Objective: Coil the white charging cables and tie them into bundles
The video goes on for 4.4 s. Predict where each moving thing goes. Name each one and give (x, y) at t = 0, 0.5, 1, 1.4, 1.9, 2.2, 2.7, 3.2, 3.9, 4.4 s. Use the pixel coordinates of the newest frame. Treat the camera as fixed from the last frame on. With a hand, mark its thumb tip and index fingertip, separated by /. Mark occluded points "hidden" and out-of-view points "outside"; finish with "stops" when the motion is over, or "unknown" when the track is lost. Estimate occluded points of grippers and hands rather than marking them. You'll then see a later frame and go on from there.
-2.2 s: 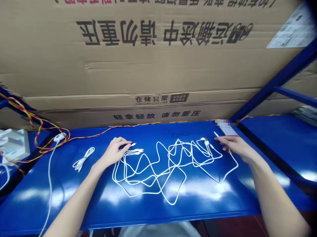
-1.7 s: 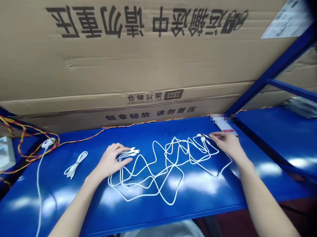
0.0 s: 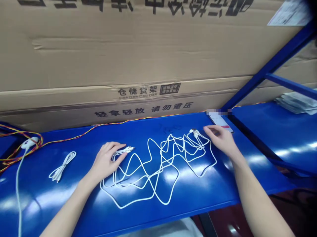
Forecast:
white charging cable: (159, 170) (159, 174) (158, 184) (159, 179) (136, 202) (136, 202) (136, 202) (136, 202) hidden hidden
white charging cable: (62, 167) (62, 167) (62, 167) (62, 167) (62, 167) (62, 167) (62, 167) (87, 149) (140, 166) (139, 161)
black twist tie: (63, 165) (63, 165) (63, 165) (63, 165) (63, 165) (63, 165) (63, 165) (88, 149) (143, 164) (140, 161)
left hand: (125, 153)/(126, 146) (134, 204)/(130, 171) (137, 192)/(135, 158) (151, 180)/(147, 176) (152, 188)/(156, 171) (156, 218)/(164, 212) (66, 170)/(56, 164) (89, 155)/(89, 149) (143, 172)/(143, 165) (137, 166)/(136, 159)
right hand: (204, 129)/(204, 129) (203, 180)/(191, 143) (193, 173)/(182, 136) (170, 171)/(162, 151) (182, 193)/(157, 156) (173, 202)/(145, 175) (163, 202)/(142, 174) (151, 156)/(145, 153) (151, 166)/(148, 163) (157, 160)/(150, 165)

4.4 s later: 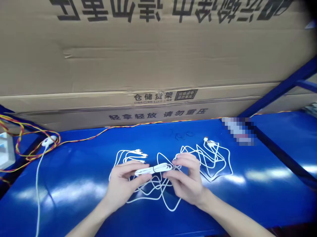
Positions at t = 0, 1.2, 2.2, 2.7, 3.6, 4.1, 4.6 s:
white charging cable: (154, 169) (145, 168) (154, 139) (173, 158) (125, 188) (132, 204) (178, 175)
black twist tie: (154, 169) hidden hidden hidden (195, 184) stops
left hand: (151, 175)/(150, 167) (145, 176)/(149, 157) (78, 138)/(81, 142) unknown
right hand: (172, 170)/(165, 175) (152, 174)/(151, 172) (224, 130)/(202, 129) outside/(304, 151) outside (225, 226)/(215, 224) outside/(314, 155)

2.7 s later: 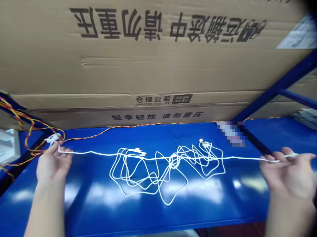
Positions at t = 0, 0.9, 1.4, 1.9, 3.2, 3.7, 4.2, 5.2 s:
white charging cable: (171, 158) (125, 183) (133, 189) (172, 165) (170, 168) (169, 169) (169, 169) (170, 166)
right hand: (312, 150)/(284, 149) outside/(132, 236) (211, 208)/(203, 207) (299, 151)/(291, 152) (214, 147)/(215, 147) (217, 145)/(218, 145) (219, 145)/(220, 146) (216, 145)/(215, 146)

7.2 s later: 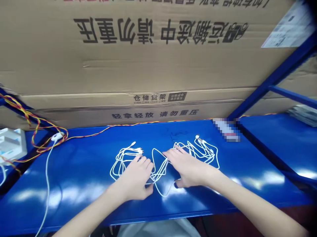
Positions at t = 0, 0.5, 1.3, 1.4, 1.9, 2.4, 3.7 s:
white charging cable: (162, 166) (160, 162) (162, 161) (162, 161) (163, 156) (162, 158) (160, 154)
left hand: (153, 183)/(153, 172) (145, 167)/(144, 166) (145, 171)/(144, 171) (145, 171)/(144, 171) (147, 165)/(146, 164) (147, 170)/(147, 170) (125, 145)/(128, 144)
right hand: (177, 182)/(163, 154) (171, 162)/(165, 156) (173, 137)/(174, 127) (172, 139)/(172, 129) (172, 132)/(169, 125) (176, 136)/(173, 128) (184, 140)/(181, 138)

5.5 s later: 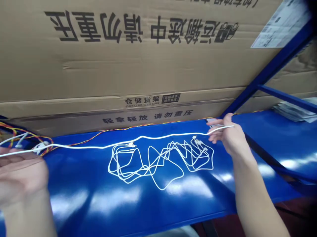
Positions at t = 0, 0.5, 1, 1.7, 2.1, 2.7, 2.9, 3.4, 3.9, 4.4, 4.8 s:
white charging cable: (139, 138) (151, 160) (159, 145) (155, 189) (159, 200) (155, 194) (158, 189) (156, 185) (157, 185) (156, 186) (159, 186)
right hand: (221, 113)/(208, 124) (272, 126)/(272, 117) (288, 126)/(292, 120) (227, 152)/(225, 148) (211, 153)/(212, 148) (162, 191)/(165, 195) (161, 160)/(162, 163) (165, 147)/(166, 147) (171, 142)/(171, 141) (170, 147)/(163, 144) (164, 154)/(157, 153)

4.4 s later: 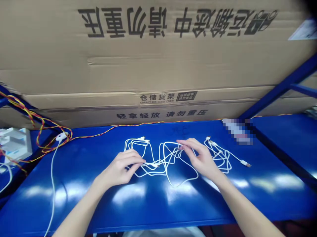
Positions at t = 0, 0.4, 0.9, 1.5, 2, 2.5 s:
white charging cable: (170, 182) (171, 183) (169, 181) (165, 178) (174, 176) (179, 186)
left hand: (140, 165)/(147, 163) (144, 183)/(152, 175) (152, 189)/(145, 184) (155, 188)/(155, 187) (162, 202)/(161, 178) (162, 201)/(162, 201)
right hand: (184, 146)/(176, 142) (177, 152)/(170, 150) (169, 171)/(160, 172) (155, 215)/(151, 185) (176, 175)/(175, 171) (186, 192)/(181, 183)

